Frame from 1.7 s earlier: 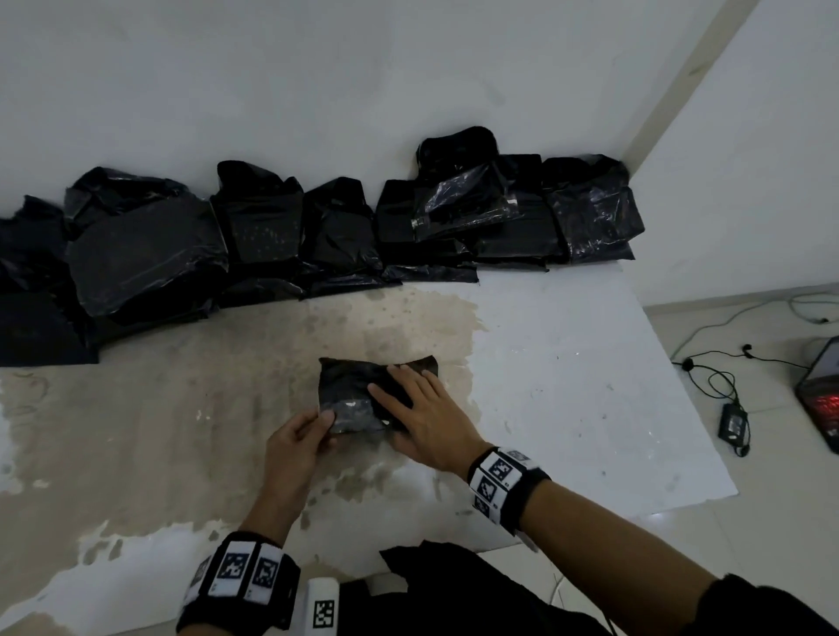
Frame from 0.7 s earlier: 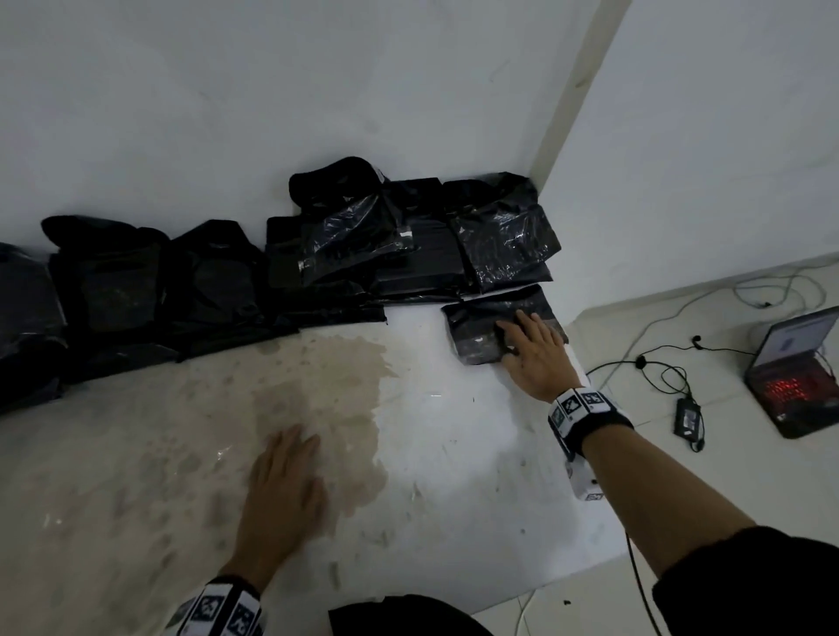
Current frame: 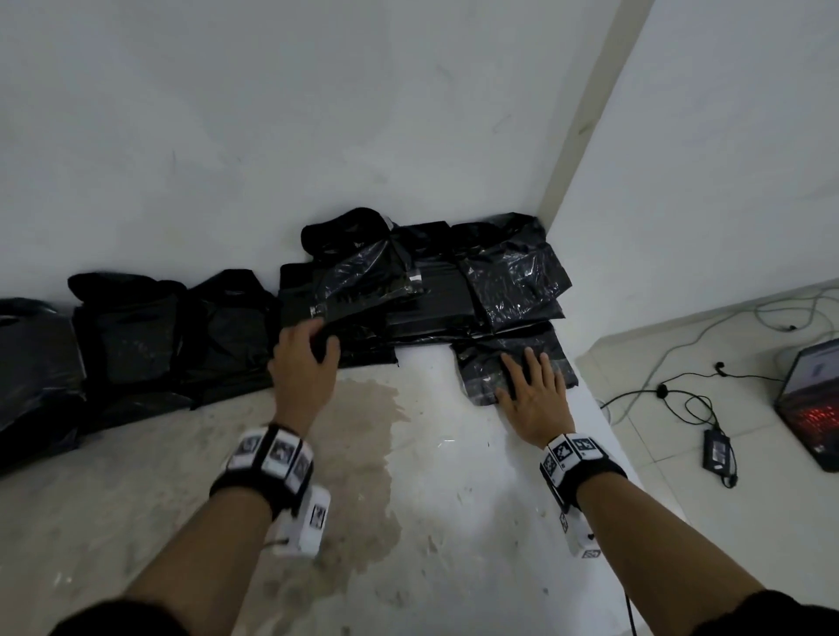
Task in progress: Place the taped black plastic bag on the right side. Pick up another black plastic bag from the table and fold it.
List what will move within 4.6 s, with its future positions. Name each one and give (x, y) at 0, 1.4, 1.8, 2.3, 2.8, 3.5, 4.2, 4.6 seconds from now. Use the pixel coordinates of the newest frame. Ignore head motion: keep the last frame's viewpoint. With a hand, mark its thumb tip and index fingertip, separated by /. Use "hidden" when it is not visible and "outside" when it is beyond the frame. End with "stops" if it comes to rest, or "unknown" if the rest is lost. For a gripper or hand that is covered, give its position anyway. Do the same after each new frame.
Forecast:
glossy black plastic bag: (359, 268) (316, 512) (319, 513) (311, 525) (305, 525) (306, 511) (298, 512) (290, 518)
left hand: (334, 340)/(323, 328) (315, 565)/(277, 523) (314, 569)/(278, 531) (273, 542)/(234, 498) (232, 472)/(228, 458) (264, 498)/(267, 485) (228, 455)/(239, 467) (210, 457)/(218, 466)
right hand: (499, 385)/(508, 355) (371, 469)/(362, 437) (349, 445)/(354, 436) (342, 449)/(346, 446) (350, 442)/(364, 436) (331, 458)/(363, 405) (333, 487)/(336, 471) (336, 440)/(330, 443)

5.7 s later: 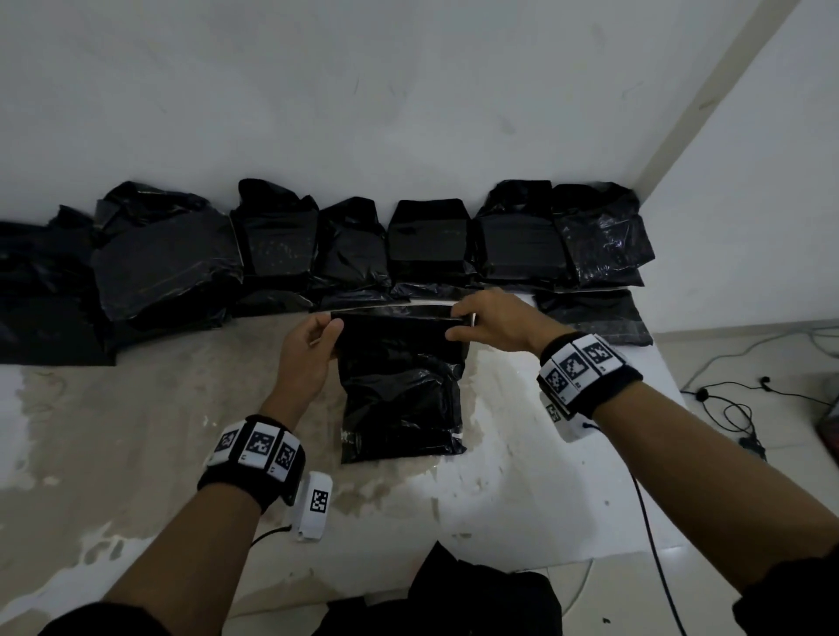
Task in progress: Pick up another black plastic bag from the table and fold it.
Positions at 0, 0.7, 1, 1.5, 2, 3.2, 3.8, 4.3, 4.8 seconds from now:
glossy black plastic bag: (402, 384) (409, 376) (409, 373) (405, 373) (407, 400) (404, 393) (404, 395) (422, 427) (423, 432)
left hand: (337, 320)/(343, 328) (353, 315)/(347, 317) (346, 307)/(347, 299) (337, 316)/(345, 320) (336, 357)/(347, 371) (350, 376)/(346, 357) (404, 443)/(404, 410) (411, 451)/(418, 420) (406, 444)/(402, 405)
right hand: (447, 330)/(458, 332) (464, 303)/(475, 306) (467, 299)/(473, 308) (462, 304)/(462, 310) (465, 360)/(464, 366) (446, 360)/(445, 344) (440, 403)/(444, 374) (474, 432)/(460, 403) (443, 432)/(445, 407)

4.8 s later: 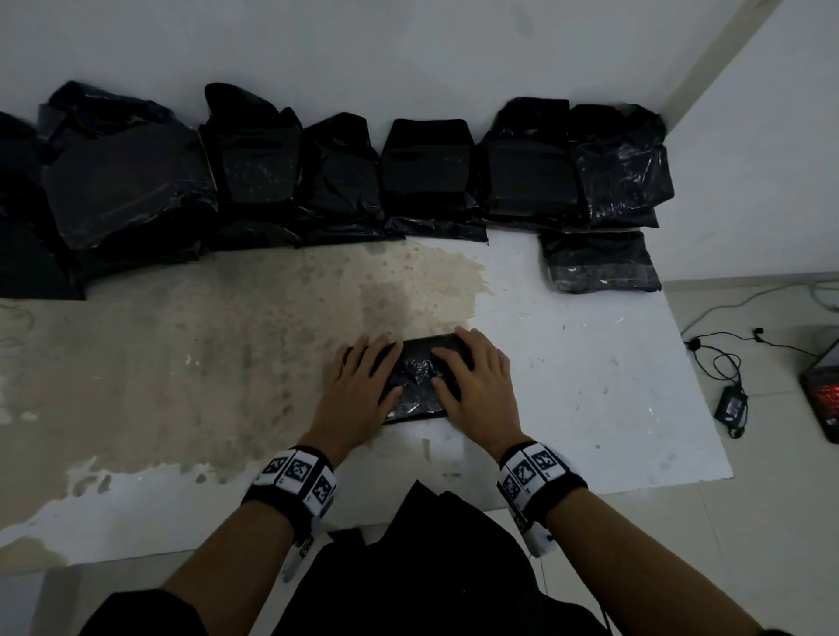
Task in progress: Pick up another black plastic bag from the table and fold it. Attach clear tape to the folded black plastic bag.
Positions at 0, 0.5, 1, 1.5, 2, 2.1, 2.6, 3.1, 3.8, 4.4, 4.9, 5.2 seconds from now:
left hand: (399, 387)/(395, 347) (407, 394)/(396, 358) (397, 382)/(394, 350) (397, 416)/(383, 375) (391, 417)/(367, 374) (392, 418)/(365, 376) (432, 391)/(425, 356) (430, 394)/(422, 357) (431, 392)/(423, 354) (430, 392)/(423, 355) (434, 392)/(427, 358) (437, 394)/(433, 378)
right hand: (437, 376)/(441, 351) (416, 384)/(424, 343) (417, 378)/(423, 340) (417, 392)/(421, 350) (465, 393)/(470, 356) (465, 395)/(470, 358) (492, 383)/(495, 351) (634, 340)/(627, 310) (648, 321)/(634, 316) (662, 340)/(663, 342) (700, 374)/(704, 379) (668, 356)/(687, 359)

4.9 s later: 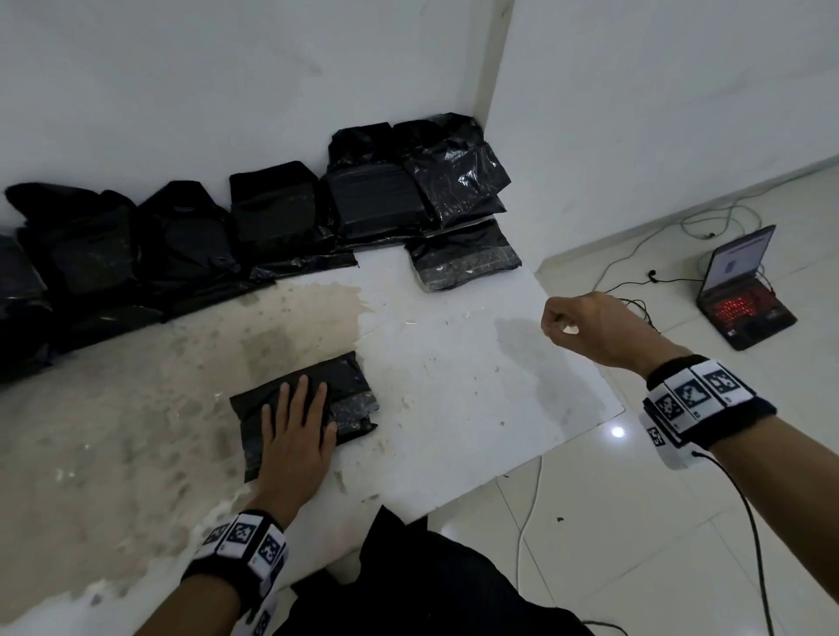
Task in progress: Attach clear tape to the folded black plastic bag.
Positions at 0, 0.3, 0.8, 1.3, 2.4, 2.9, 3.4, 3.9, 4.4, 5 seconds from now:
clear tape strip: hidden hidden (328, 384) (309, 421) (309, 431) stops
left hand: (331, 422)/(322, 391) (332, 423)/(331, 409) (330, 399)/(338, 379) (246, 457)/(261, 461) (240, 458)/(248, 461) (244, 453)/(252, 453) (245, 449)/(251, 452) (232, 436)/(223, 441) (299, 485)/(291, 440) (299, 486)/(290, 441)
right hand: (552, 329)/(554, 333) (501, 323)/(515, 322) (345, 314)/(353, 317) (365, 375)/(365, 383) (374, 404)/(370, 410) (374, 413)/(368, 418) (374, 419)/(369, 423) (369, 414)/(385, 413) (319, 471)/(332, 421) (353, 427)/(360, 407)

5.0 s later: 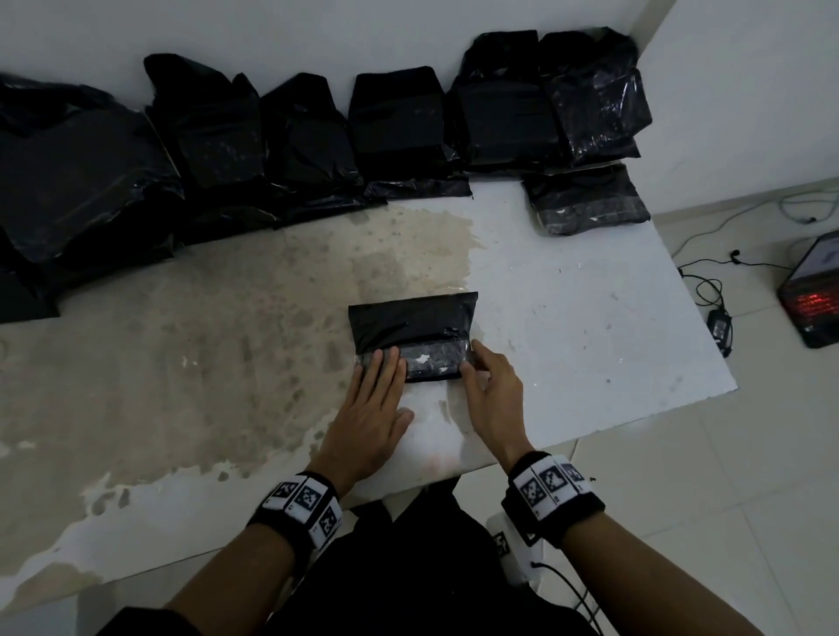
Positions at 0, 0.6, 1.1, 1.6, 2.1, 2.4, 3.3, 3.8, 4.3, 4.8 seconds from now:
glossy black plastic bag: (413, 336) (411, 330) (412, 316) (400, 323) (400, 312) (400, 302) (403, 281) (407, 266) (472, 230) (590, 199)
clear tape strip: (418, 358) (411, 352) (411, 339) (407, 341) (407, 329) (402, 318) (408, 298) (409, 291) (480, 252) (600, 211)
left hand: (407, 408)/(397, 365) (407, 394)/(390, 349) (366, 335)/(376, 325) (408, 355)/(372, 300) (383, 338)/(353, 292) (365, 323)/(347, 296) (349, 303)/(365, 293) (365, 283)/(400, 300) (425, 262)/(446, 287) (415, 329)/(400, 304)
right hand: (466, 361)/(471, 342) (462, 353)/(451, 354) (463, 344)/(444, 345) (454, 330)/(432, 342) (436, 329)/(432, 331) (458, 317)/(427, 328) (471, 293)/(439, 300) (475, 273)/(436, 292) (519, 243)/(500, 250) (625, 201)/(645, 202)

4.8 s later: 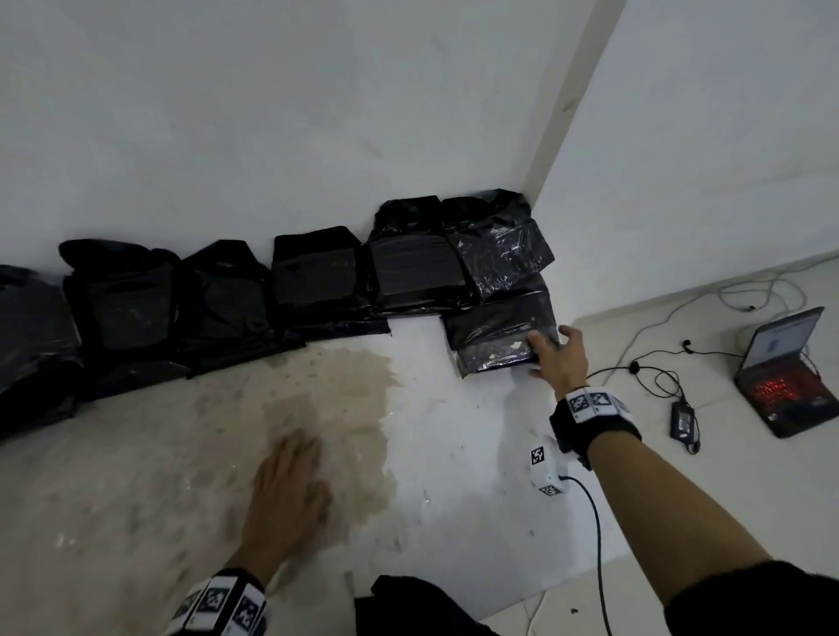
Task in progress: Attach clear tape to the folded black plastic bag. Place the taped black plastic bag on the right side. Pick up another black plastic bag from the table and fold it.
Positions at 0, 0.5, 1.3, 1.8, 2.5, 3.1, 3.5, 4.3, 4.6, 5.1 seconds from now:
boxy black plastic bag: (316, 273) (316, 273) (322, 268) (328, 265) (287, 480) (286, 513) (289, 510) stops
left hand: (322, 482)/(316, 448) (322, 480)/(313, 451) (334, 282)/(278, 278) (318, 273)/(266, 277) (256, 497)/(231, 474) (266, 545)/(229, 520) (266, 544)/(226, 517) (219, 454)/(213, 462) (223, 451)/(212, 438) (240, 479)/(241, 466)
right hand: (530, 336)/(553, 334) (472, 339)/(497, 321) (475, 339)/(501, 317) (475, 339)/(501, 316) (361, 423)/(366, 397) (324, 468)/(311, 440) (331, 430)/(331, 428) (346, 433)/(349, 435) (352, 419)/(345, 417) (319, 468)/(332, 469)

